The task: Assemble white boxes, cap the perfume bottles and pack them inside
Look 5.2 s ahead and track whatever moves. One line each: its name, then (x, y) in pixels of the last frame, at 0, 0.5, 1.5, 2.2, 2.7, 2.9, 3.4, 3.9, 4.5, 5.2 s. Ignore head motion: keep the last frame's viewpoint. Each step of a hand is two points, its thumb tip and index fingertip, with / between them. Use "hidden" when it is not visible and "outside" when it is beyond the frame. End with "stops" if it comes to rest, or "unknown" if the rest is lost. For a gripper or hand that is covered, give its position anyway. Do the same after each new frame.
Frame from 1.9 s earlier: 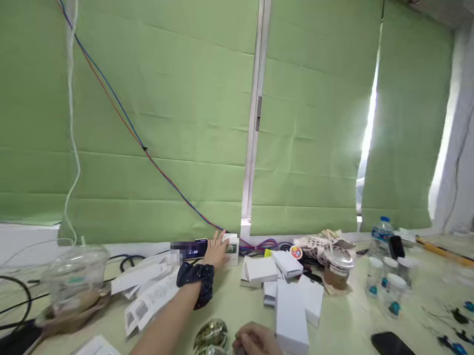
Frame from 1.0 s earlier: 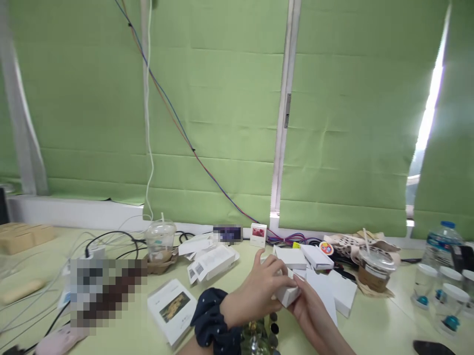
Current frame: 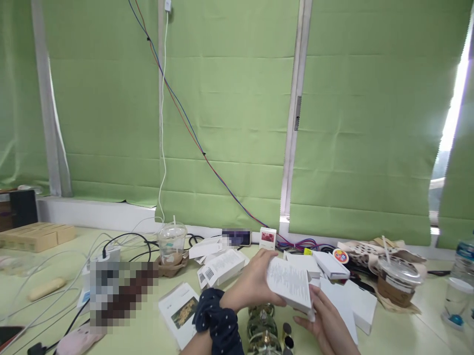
white printed perfume carton with green picture: (290, 283) (297, 279) (290, 277) (210, 248) stops
plain white inner box: hidden hidden (315, 314) (298, 296) (292, 295) (286, 287) (292, 241) stops
round glass perfume bottle with greenish label: hidden hidden hidden hidden hidden hidden (296, 300) (290, 289) (277, 275) (264, 289)
silver perfume cap: hidden hidden hidden hidden hidden hidden hidden (312, 307) (304, 300) (287, 314)
left hand: (284, 309)/(281, 255) (291, 295)/(283, 267) (277, 254)/(273, 261) (245, 234)/(236, 223) (286, 277)/(286, 270) (277, 268)/(278, 261) (293, 240)/(279, 226) (311, 311)/(306, 289) (287, 281)/(281, 273) (271, 275)/(268, 279)
right hand: (307, 288)/(306, 286) (311, 289)/(316, 279) (313, 284)/(306, 283) (306, 286)/(305, 287) (305, 287)/(297, 291) (307, 288)/(304, 289) (311, 291)/(307, 300) (310, 284)/(307, 301) (307, 290)/(300, 286) (287, 306)/(284, 304)

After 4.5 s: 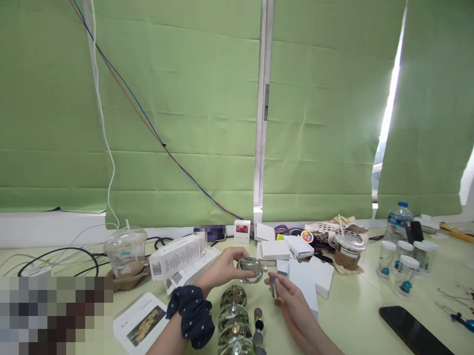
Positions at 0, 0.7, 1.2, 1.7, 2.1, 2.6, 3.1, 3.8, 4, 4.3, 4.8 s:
round glass perfume bottle with greenish label: (250, 268) (238, 284) stops
silver perfume cap: (273, 288) (258, 304) stops
white printed perfume carton with red picture: (241, 231) (241, 231) (243, 227) (245, 225) (275, 275) (265, 282) (257, 276) (265, 274) (264, 278) (257, 272) (176, 228)
plain white inner box: hidden hidden hidden hidden hidden hidden hidden hidden (289, 295) (284, 294) (267, 280)
left hand: (255, 275)/(250, 267) (241, 271)/(239, 274) (246, 226)/(245, 218) (244, 227)/(245, 225) (268, 274)/(277, 269) (253, 304)/(264, 260) (252, 301)/(258, 248) (256, 275)/(254, 259) (250, 267)/(245, 262) (243, 256)/(234, 257) (175, 235)/(172, 239)
right hand: (274, 279)/(269, 275) (256, 298)/(255, 296) unknown

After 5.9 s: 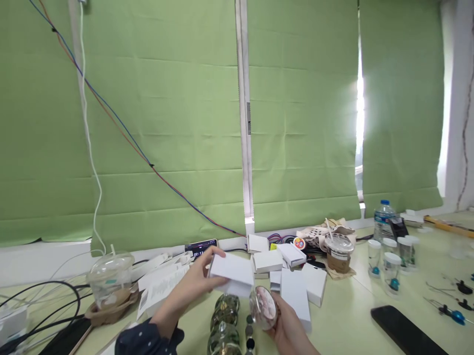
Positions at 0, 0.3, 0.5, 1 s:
plain white inner box: (232, 274) (259, 236) (276, 242) (276, 242)
round glass perfume bottle with pink label: (263, 307) (262, 304) (263, 291) (268, 288)
left hand: (229, 276)/(225, 258) (256, 244)/(245, 227) (259, 271)/(258, 252) unknown
right hand: (266, 289)/(264, 296) (270, 287)/(269, 298) (275, 281)/(275, 291) (275, 275)/(278, 293)

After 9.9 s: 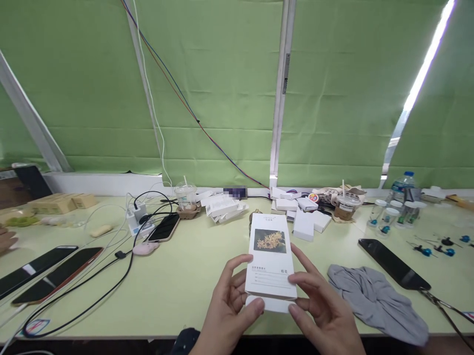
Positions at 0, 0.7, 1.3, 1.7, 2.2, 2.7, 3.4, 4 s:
white perfume carton with yellow flower picture: (270, 258) (235, 280) stops
left hand: (263, 296)/(250, 260) (228, 313)/(227, 281) (225, 313)/(225, 282) (223, 310)/(224, 280) (225, 308)/(226, 278) (228, 306)/(225, 278) (227, 307)/(224, 281) (219, 302)/(221, 282)
right hand: (292, 301)/(289, 286) (252, 312)/(242, 297) (249, 307)/(243, 291) (250, 305)/(243, 292) (250, 303)/(243, 291) (247, 310)/(242, 292) (246, 305)/(242, 294) (248, 298)/(241, 295)

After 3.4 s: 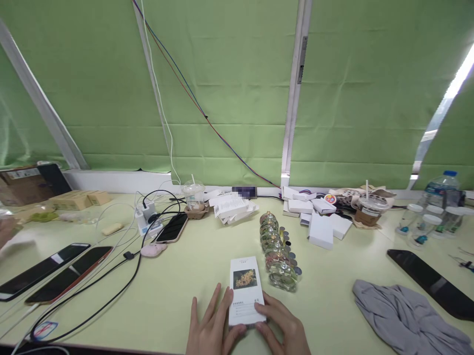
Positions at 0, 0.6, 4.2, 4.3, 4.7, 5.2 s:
white perfume carton with yellow flower picture: (246, 290) (245, 289) hidden (223, 287) (188, 255) (181, 233)
plain white inner box: (321, 230) (321, 230) (309, 224) (318, 231) (321, 243) (320, 241)
left hand: (237, 321)/(233, 291) (229, 314)/(230, 291) unknown
right hand: (259, 323)/(254, 308) (261, 316)/(253, 310) (314, 227)/(315, 230) (322, 232)/(326, 236) (329, 243)/(337, 241) (318, 247)/(321, 253)

